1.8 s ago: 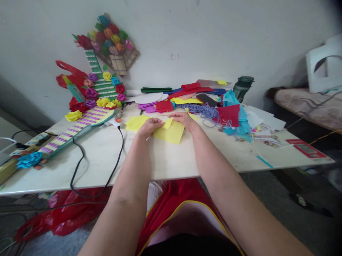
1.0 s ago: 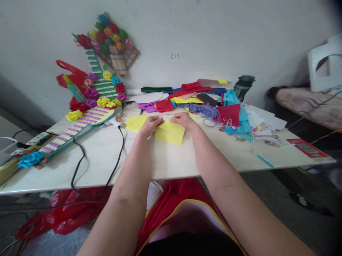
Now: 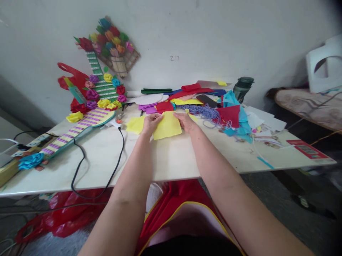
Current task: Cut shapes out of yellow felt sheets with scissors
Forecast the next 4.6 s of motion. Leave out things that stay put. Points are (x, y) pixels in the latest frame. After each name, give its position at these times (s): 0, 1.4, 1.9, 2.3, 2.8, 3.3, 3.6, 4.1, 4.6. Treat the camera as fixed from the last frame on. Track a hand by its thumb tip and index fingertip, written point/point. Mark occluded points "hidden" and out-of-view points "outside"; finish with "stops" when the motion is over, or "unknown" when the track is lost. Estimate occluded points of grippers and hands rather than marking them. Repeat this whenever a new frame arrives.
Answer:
thin white stick: (152, 137) (152, 138) (152, 139) (152, 139) (152, 138) (152, 138) (152, 138) (150, 117) (153, 136)
left hand: (165, 116)/(162, 119) (161, 114)/(159, 120) (160, 114)/(159, 119) (161, 112)/(160, 120) (162, 114)/(160, 120) (164, 115)/(160, 118) (162, 114)/(160, 119) (154, 111)/(151, 115) (165, 116)/(161, 121)

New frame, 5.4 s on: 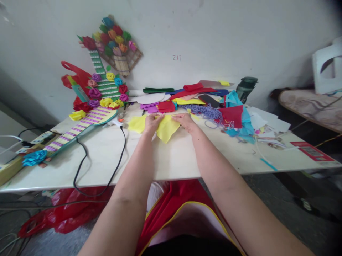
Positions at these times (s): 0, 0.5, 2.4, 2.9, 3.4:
yellow square sheet: (167, 129) (164, 117) (168, 126) stops
left hand: (166, 114)/(162, 119) (153, 108)/(154, 115) (160, 112)/(160, 118) stops
right hand: (170, 117)/(170, 119) (167, 113)/(164, 117) (170, 120)/(165, 118) stops

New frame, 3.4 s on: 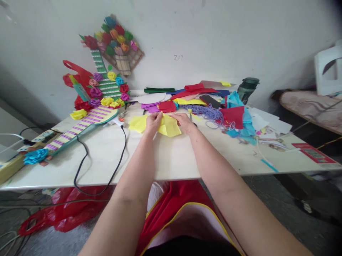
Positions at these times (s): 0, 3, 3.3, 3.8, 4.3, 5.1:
yellow square sheet: (169, 127) (173, 112) (177, 105) (167, 114) (170, 118) (170, 117)
thin white stick: hidden (149, 116) (160, 133) hidden hidden (156, 139)
left hand: (163, 112)/(161, 119) (152, 112)/(151, 116) (166, 113)/(165, 120) (166, 121)/(166, 122) (162, 112)/(164, 115) (171, 122)/(168, 123)
right hand: (170, 114)/(168, 118) (181, 105)/(178, 112) (187, 103)/(182, 107) (174, 110)/(173, 112) (177, 112)/(178, 119) (181, 110)/(180, 118)

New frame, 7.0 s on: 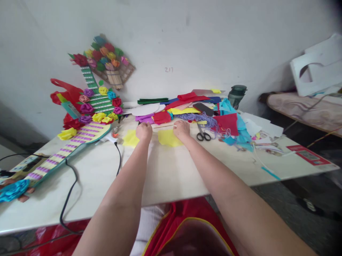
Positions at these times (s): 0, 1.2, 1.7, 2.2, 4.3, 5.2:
small stack of yellow sheets: hidden (161, 119) (160, 117) (165, 108) (167, 125) (175, 114)
small red sheet: (162, 117) (159, 111) (156, 109) (155, 106) (155, 107) (162, 108)
left hand: (150, 123)/(152, 124) (154, 120)/(156, 116) (151, 118)/(153, 112) (151, 119)/(152, 111) (155, 120)/(154, 114) (155, 119)/(156, 114)
right hand: (176, 127)/(174, 125) (168, 116)/(166, 112) (165, 121)/(164, 121) (169, 106)/(169, 109) (164, 115)/(160, 114) (182, 106)/(184, 105)

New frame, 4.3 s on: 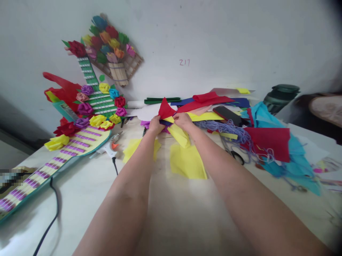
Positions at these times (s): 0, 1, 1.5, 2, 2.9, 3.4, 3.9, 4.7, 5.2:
small stack of yellow sheets: (179, 133) (191, 120) (191, 119) (189, 119) (180, 153) (166, 149) (167, 145) (178, 152) (174, 144)
yellow scrap piece: hidden hidden hidden (199, 134) (236, 174) (254, 187) stops
small red sheet: (166, 110) (175, 111) (178, 116) stops
left hand: (164, 126)/(164, 117) (164, 125)/(167, 118) (171, 129)/(173, 126) unknown
right hand: (176, 120)/(171, 118) (201, 110)/(205, 110) (201, 112)/(204, 111) (202, 110)/(201, 111) (216, 127)/(219, 130) (173, 157)/(163, 145) (177, 148)/(171, 148) (177, 148)/(179, 145) (186, 146)/(182, 137)

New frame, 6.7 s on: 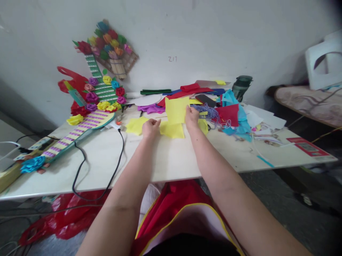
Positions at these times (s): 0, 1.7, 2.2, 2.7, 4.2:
small stack of yellow sheets: (177, 110) (162, 115) (161, 113) (169, 120) (167, 126)
thin white stick: hidden hidden (146, 139) (155, 140) (151, 141)
left hand: (162, 120)/(158, 124) (155, 116)/(157, 115) (153, 115)/(157, 111) (162, 119)/(165, 118) (162, 122)/(161, 120)
right hand: (187, 106)/(187, 112) (171, 116)/(168, 115) unknown

